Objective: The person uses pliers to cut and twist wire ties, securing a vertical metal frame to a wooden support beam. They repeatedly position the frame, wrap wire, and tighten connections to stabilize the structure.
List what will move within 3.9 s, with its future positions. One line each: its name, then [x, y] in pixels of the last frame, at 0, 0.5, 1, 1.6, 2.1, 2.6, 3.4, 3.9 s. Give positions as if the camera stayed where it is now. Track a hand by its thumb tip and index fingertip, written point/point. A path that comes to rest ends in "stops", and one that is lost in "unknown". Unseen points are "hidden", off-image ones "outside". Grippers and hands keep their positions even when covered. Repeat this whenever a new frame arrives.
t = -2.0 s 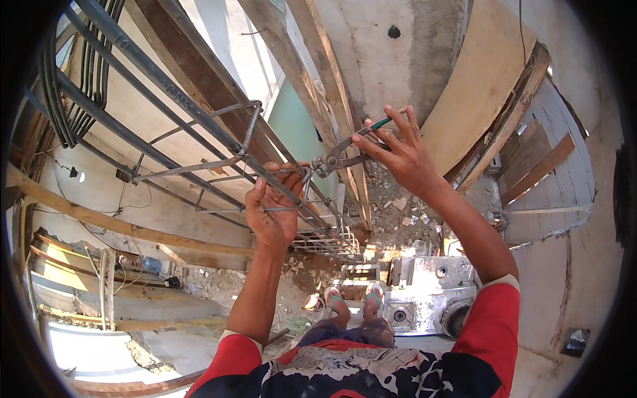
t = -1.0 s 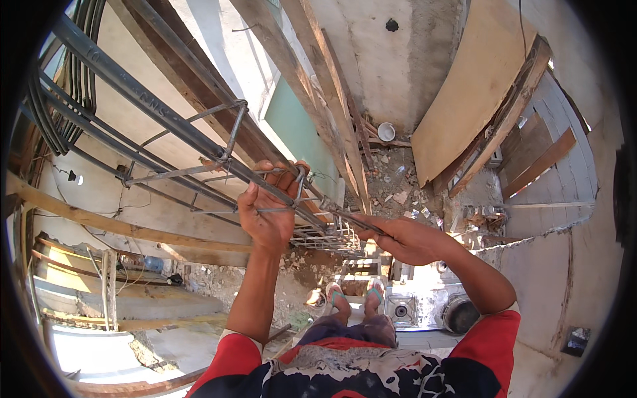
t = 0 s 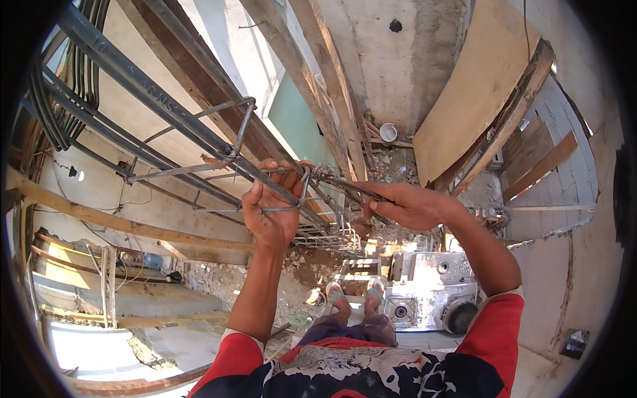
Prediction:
green-handled steel pliers: [348, 188] [351, 190] [355, 171] [357, 165] [356, 175] [355, 190] [363, 180] [353, 174]
left hand: [254, 183]/[274, 163] [252, 186]/[275, 163] [256, 187]/[273, 163] [264, 188]/[272, 159] stops
right hand: [372, 206]/[350, 188] [374, 207]/[355, 192] [394, 185]/[392, 160] [395, 174]/[402, 157] [392, 189]/[395, 168] [391, 211]/[374, 196] [404, 208]/[379, 187] [404, 192]/[386, 176]

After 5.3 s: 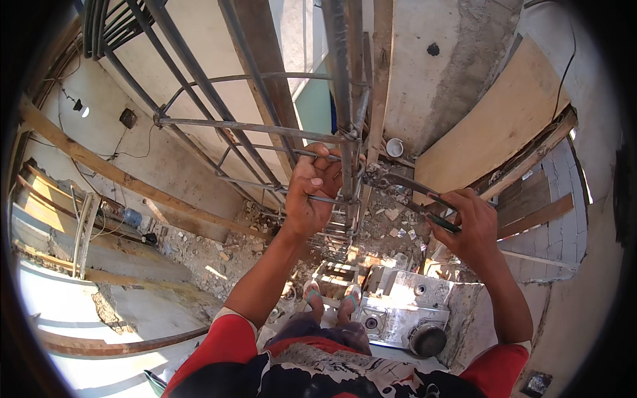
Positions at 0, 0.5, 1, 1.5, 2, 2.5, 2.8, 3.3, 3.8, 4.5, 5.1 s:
green-handled steel pliers: [403, 191] [398, 200] [398, 188] [393, 198] [380, 213] [423, 175] [394, 130] [378, 156] [356, 146] [429, 183] [445, 171]
left hand: [317, 181]/[330, 150] [316, 185]/[332, 151] [313, 186]/[327, 154] [312, 183]/[323, 153] [298, 177]/[327, 146] [316, 225]/[306, 208] [339, 192]/[331, 161] [334, 189]/[349, 156] [329, 171]/[337, 152] [343, 116]/[341, 111] [356, 90]/[356, 90]
right hand: [433, 220]/[447, 194] [428, 212]/[415, 232] [431, 210]/[438, 185] [411, 229]/[414, 212] [404, 242]/[390, 231] [375, 219]/[406, 195] [358, 178]/[390, 156] [351, 183]/[358, 180] [338, 185]/[354, 179] [419, 204]/[413, 204] [488, 177]/[466, 161]

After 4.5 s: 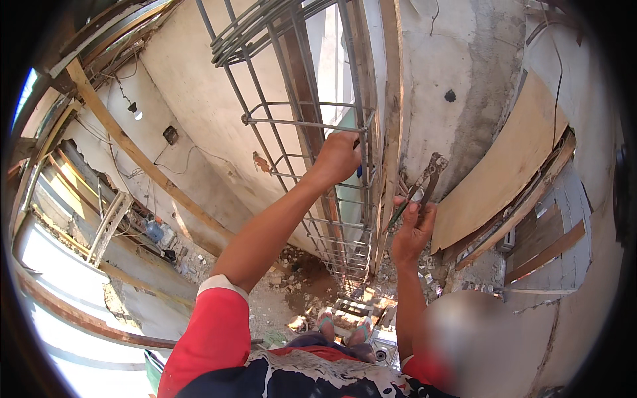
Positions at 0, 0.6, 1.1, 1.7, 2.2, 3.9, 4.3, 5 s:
green-handled steel pliers: [422, 189] [419, 174] [387, 187] hidden hidden hidden hidden hidden
thin tie wire strands: hidden hidden hidden hidden hidden [199, 304] [210, 294] [223, 309]
left hand: [361, 144]/[360, 142] [372, 126]/[372, 126] [349, 166]/[343, 151] [166, 305]/[163, 301] outside [168, 313]/[154, 306] [196, 306]/[184, 300] [166, 312]/[159, 307]
right hand: [415, 203]/[412, 207] [456, 171]/[443, 165] [403, 171]/[404, 172] [314, 201]/[311, 183] [258, 228]/[259, 224] [326, 298]/[343, 298] [337, 289]/[345, 293] [418, 273]/[425, 273]

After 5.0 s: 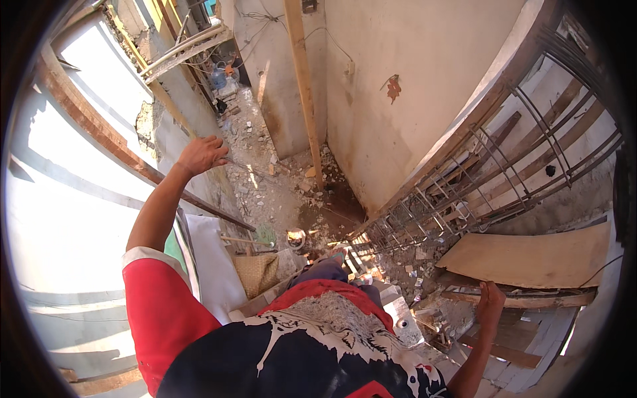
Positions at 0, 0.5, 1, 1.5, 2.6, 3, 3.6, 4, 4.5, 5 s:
thin tie wire strands: [314, 204] [318, 195] [363, 219] [395, 173] [402, 146] [411, 155] [393, 192] [402, 181] [401, 171] [413, 173]
left hand: [222, 165]/[217, 155] [241, 149]/[230, 145] [350, 187]/[345, 176] [387, 190]/[392, 189] [375, 156]/[376, 174] [376, 153]/[374, 166] [358, 153]/[354, 151] [337, 142]/[327, 136] [358, 133]/[345, 143] [387, 146]/[372, 152]
right hand: [482, 286]/[484, 289] [492, 304]/[491, 304] [370, 267]/[381, 247] [388, 227]/[389, 225] [425, 195]/[412, 208] [426, 222]/[409, 236] [444, 261]/[422, 265] [547, 304]/[534, 309] [535, 313]/[536, 304] [447, 242]/[451, 237]

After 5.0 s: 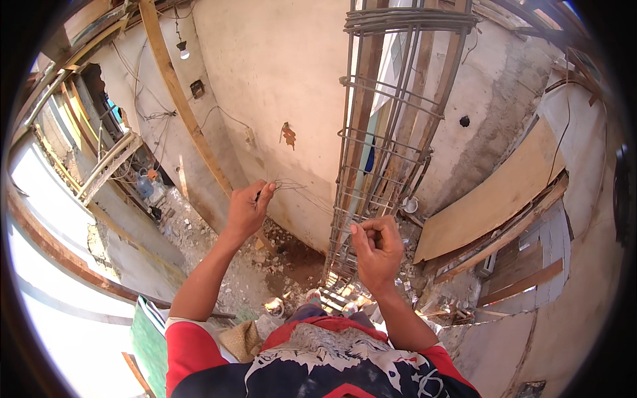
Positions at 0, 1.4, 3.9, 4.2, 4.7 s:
thin tie wire strands: [299, 194] [325, 239] hidden hidden hidden
left hand: [273, 185]/[267, 196] [299, 230]/[290, 223] [77, 343]/[75, 354] [100, 302]/[92, 313] [378, 228]/[375, 221]
right hand: [352, 229]/[356, 224] [504, 231]/[495, 241] [451, 213]/[450, 210] [441, 217]/[440, 208] [381, 225]/[374, 222]

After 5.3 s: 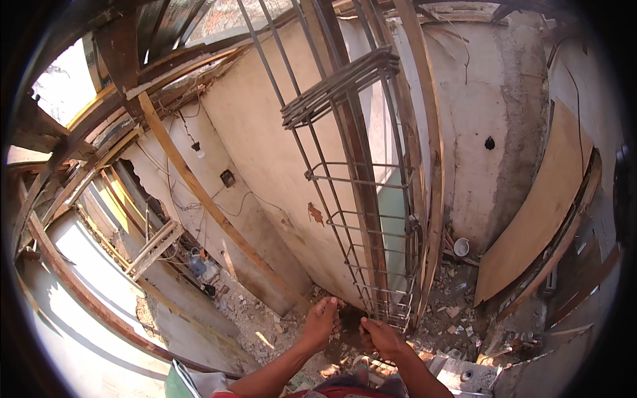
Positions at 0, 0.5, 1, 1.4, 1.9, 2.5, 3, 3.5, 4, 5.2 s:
thin tie wire strands: [345, 310] [323, 301] [331, 312] [324, 318] [319, 309] [286, 307] [282, 278] [255, 328] [272, 317] [287, 314]
left hand: [334, 300]/[343, 308] [321, 298]/[329, 303] [330, 317]/[338, 323] [329, 318]/[337, 329] [276, 309]/[286, 291] [236, 269]/[246, 272] [201, 245]/[207, 242] [189, 248]/[195, 243] [197, 272]/[203, 266] [213, 276]/[223, 273]
right hand: [363, 317]/[363, 332] [324, 381]/[333, 394] [365, 278]/[364, 269] [323, 311]/[320, 302] [325, 314]/[331, 318] [339, 335]/[338, 341] [390, 323]/[393, 328] [353, 388]/[355, 386] [383, 351]/[383, 355] [348, 354]/[348, 356]

